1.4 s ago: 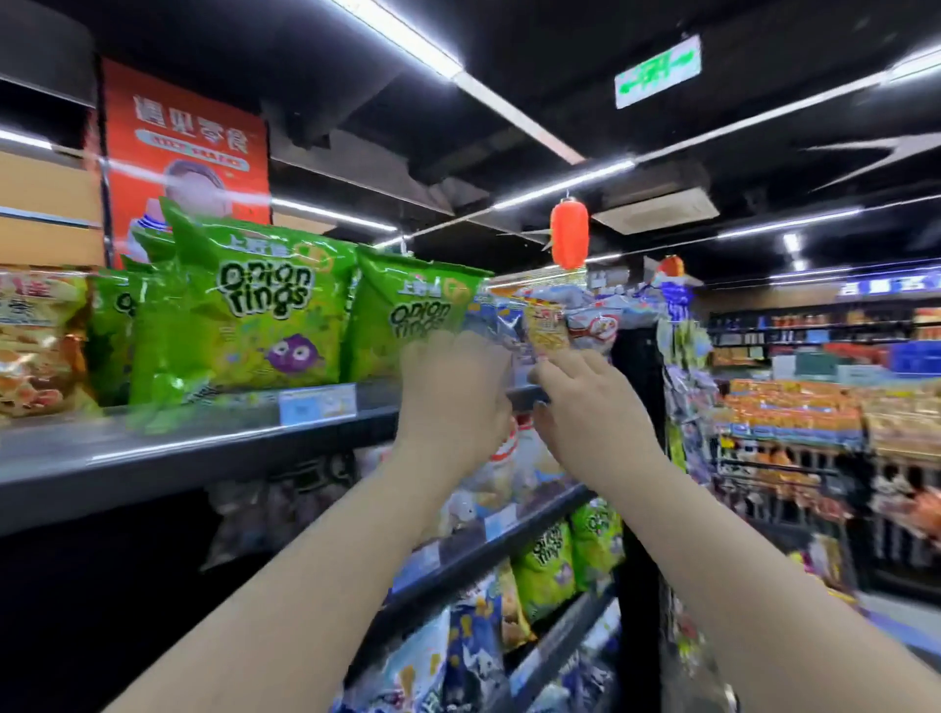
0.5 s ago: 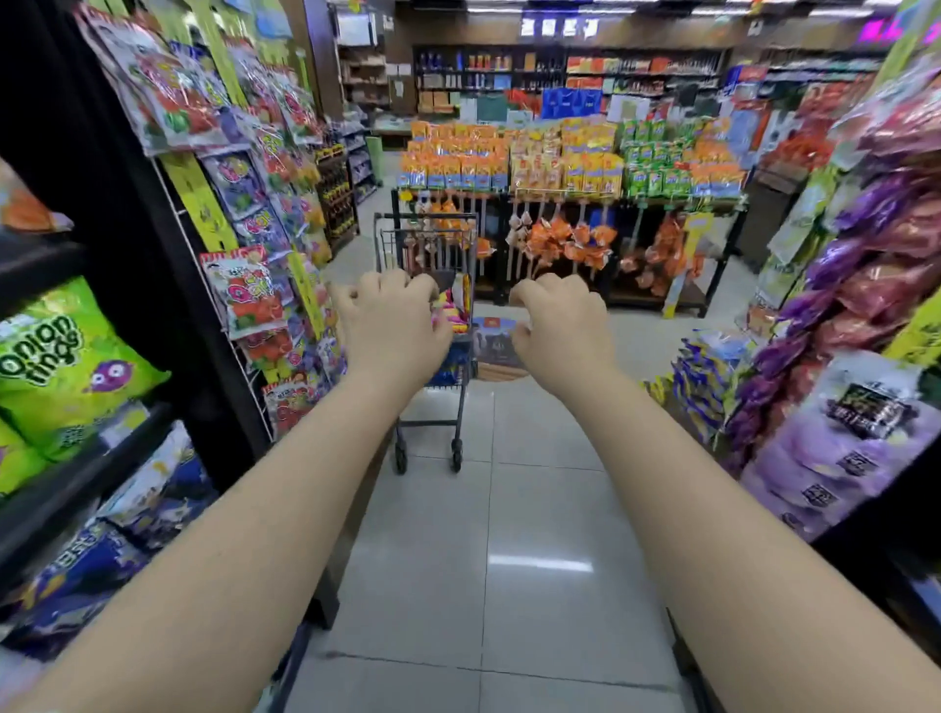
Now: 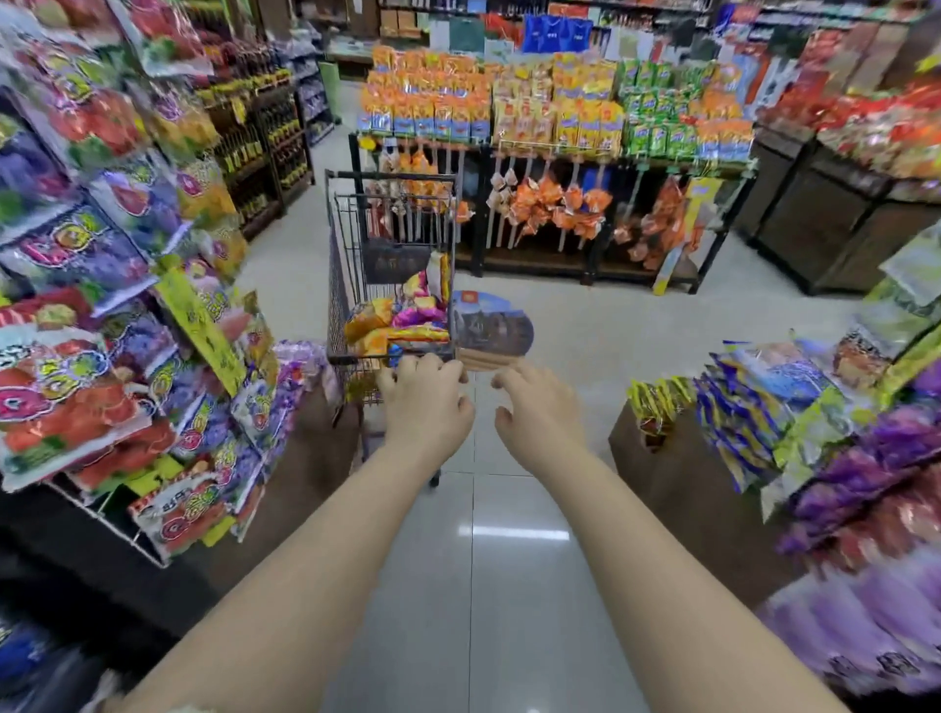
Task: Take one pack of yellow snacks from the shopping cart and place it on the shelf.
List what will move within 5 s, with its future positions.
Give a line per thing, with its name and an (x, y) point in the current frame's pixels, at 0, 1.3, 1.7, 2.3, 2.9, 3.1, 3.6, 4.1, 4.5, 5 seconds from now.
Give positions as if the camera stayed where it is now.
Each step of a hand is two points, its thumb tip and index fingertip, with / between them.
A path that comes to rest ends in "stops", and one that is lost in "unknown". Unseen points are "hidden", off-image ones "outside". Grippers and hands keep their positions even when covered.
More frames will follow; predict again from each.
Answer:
yellow prawn cracker bag: (404, 338) (419, 315) (421, 331) (422, 340) (390, 343) (409, 388) outside hidden hidden hidden
left hand: (460, 392)/(459, 378) (413, 322)/(407, 322) (413, 324)/(405, 340) (426, 327)/(410, 340) (417, 333)/(409, 328) (443, 362)/(439, 375) (561, 634)/outside unknown
right hand: (505, 402)/(495, 376) (435, 304)/(429, 300) (426, 311)/(418, 309) (428, 325)/(421, 330) (404, 300)/(382, 326) (427, 337)/(391, 368) (472, 585)/(404, 616) unknown

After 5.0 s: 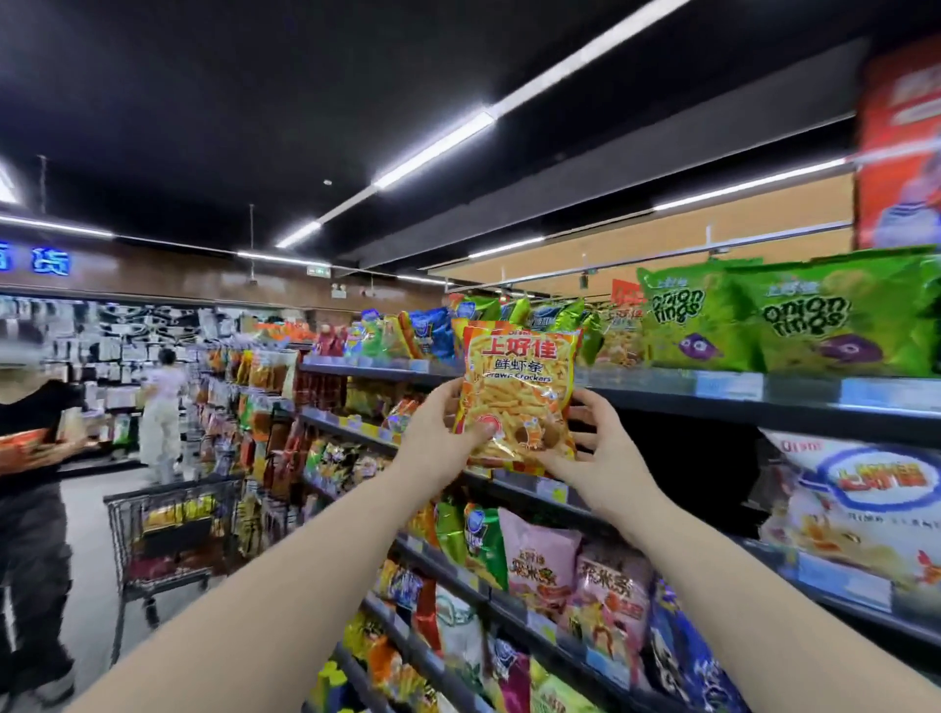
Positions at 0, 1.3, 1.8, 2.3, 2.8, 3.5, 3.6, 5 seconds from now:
yellow prawn cracker bag: (516, 394) (587, 339) (602, 345) (587, 341) (582, 343) hidden hidden hidden
left hand: (496, 419)/(466, 376) (584, 355)/(588, 312) (594, 358)/(607, 317) (585, 347)/(590, 326) (673, 415)/(679, 396) unknown
right hand: (532, 451)/(562, 392) (607, 355)/(606, 311) (622, 359)/(616, 316) (603, 353)/(600, 338) (726, 438)/(717, 409) unknown

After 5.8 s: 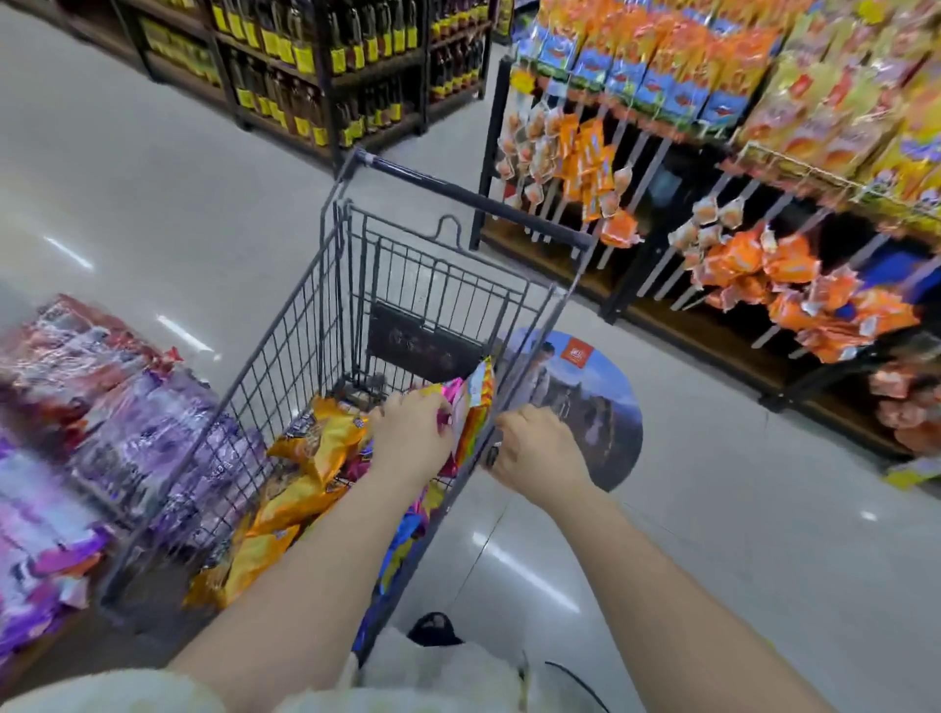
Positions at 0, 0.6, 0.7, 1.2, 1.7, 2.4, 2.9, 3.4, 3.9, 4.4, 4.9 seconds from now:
yellow prawn cracker bag: (475, 412) (478, 397) (479, 396) (461, 401) (349, 477) hidden hidden hidden hidden hidden hidden
left hand: (444, 418)/(449, 411) (476, 388)/(469, 380) (493, 398)/(479, 389) (436, 391)/(439, 388) (288, 507)/(292, 497) unknown
right hand: (499, 448)/(497, 427) (500, 358)/(483, 351) (500, 362)/(484, 359) (485, 362)/(466, 346) (413, 437)/(342, 440) unknown

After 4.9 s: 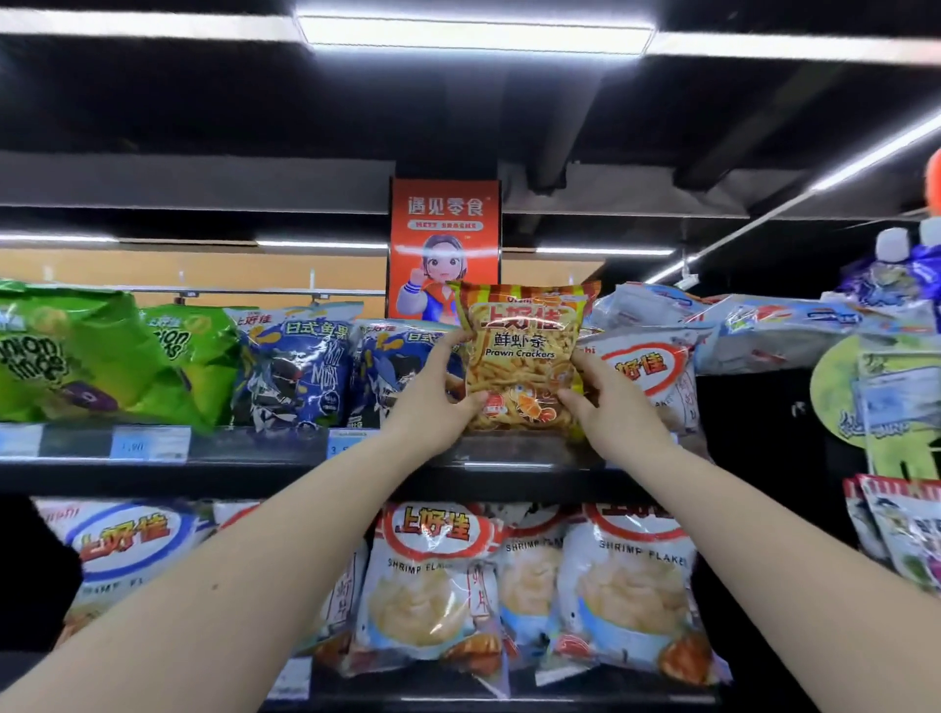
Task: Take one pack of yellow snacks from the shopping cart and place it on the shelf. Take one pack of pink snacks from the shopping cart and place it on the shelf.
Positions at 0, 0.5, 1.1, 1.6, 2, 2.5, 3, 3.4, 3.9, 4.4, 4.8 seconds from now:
yellow prawn cracker bag: (522, 357) (515, 376) (507, 386) (501, 379) (502, 381) (502, 383) hidden hidden hidden hidden hidden
left hand: (487, 390)/(469, 329) (487, 402)/(475, 352) (478, 409)/(470, 356) (494, 401)/(491, 332) (499, 407)/(498, 349) (783, 590)/(786, 555) unknown
right hand: (562, 384)/(566, 347) (555, 391)/(567, 357) (539, 414)/(557, 380) (517, 405)/(532, 337) (522, 416)/(534, 352) (915, 647)/(931, 632) unknown

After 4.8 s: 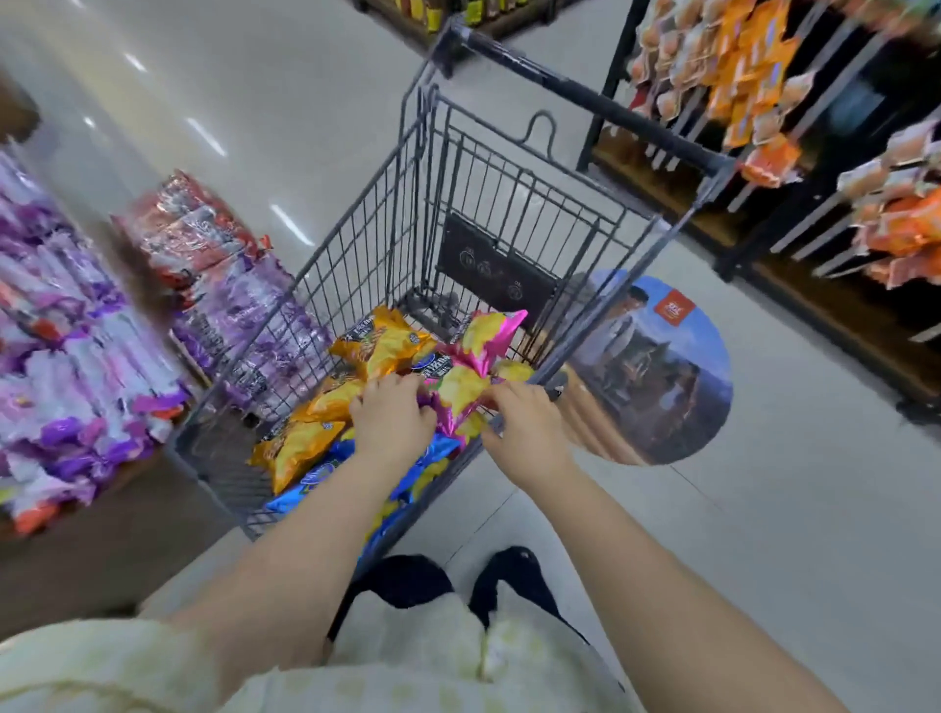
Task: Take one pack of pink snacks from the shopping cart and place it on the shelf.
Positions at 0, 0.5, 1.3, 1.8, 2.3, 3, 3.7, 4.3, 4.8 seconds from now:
pink potato chip bag: (454, 394) (447, 392) (455, 420) (386, 416) (170, 596) outside hidden hidden hidden
left hand: (427, 405)/(423, 388) (414, 374)/(404, 367) (466, 377)/(420, 405) (420, 368)/(369, 414) (244, 640)/(181, 690) outside unknown
right hand: (489, 423)/(484, 398) (465, 359)/(463, 336) (482, 374)/(468, 369) (430, 365)/(413, 365) (258, 562)/(212, 538) outside unknown

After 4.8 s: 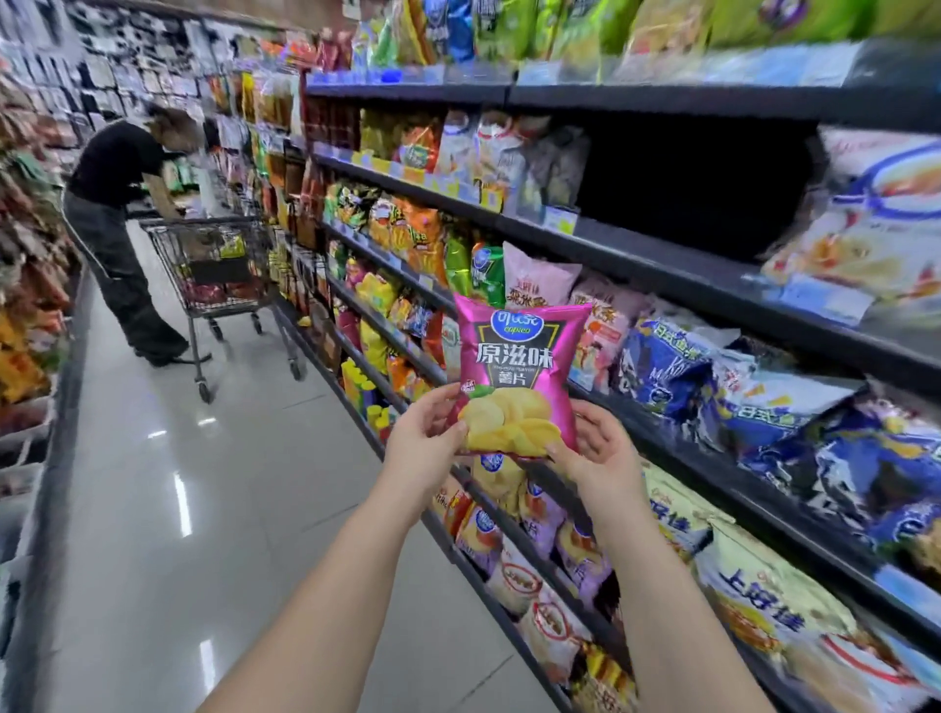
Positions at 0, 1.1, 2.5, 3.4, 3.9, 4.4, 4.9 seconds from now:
pink potato chip bag: (516, 378) (578, 174) (601, 179) (614, 190) stops
left hand: (463, 425)/(464, 387) (555, 185)/(562, 170) (556, 199)/(573, 191) stops
right hand: (544, 444)/(564, 406) (593, 171)/(596, 169) (601, 189)/(614, 177) (615, 202)/(642, 175) (620, 202)/(648, 180) (621, 198)/(636, 178) (609, 210)/(648, 192)

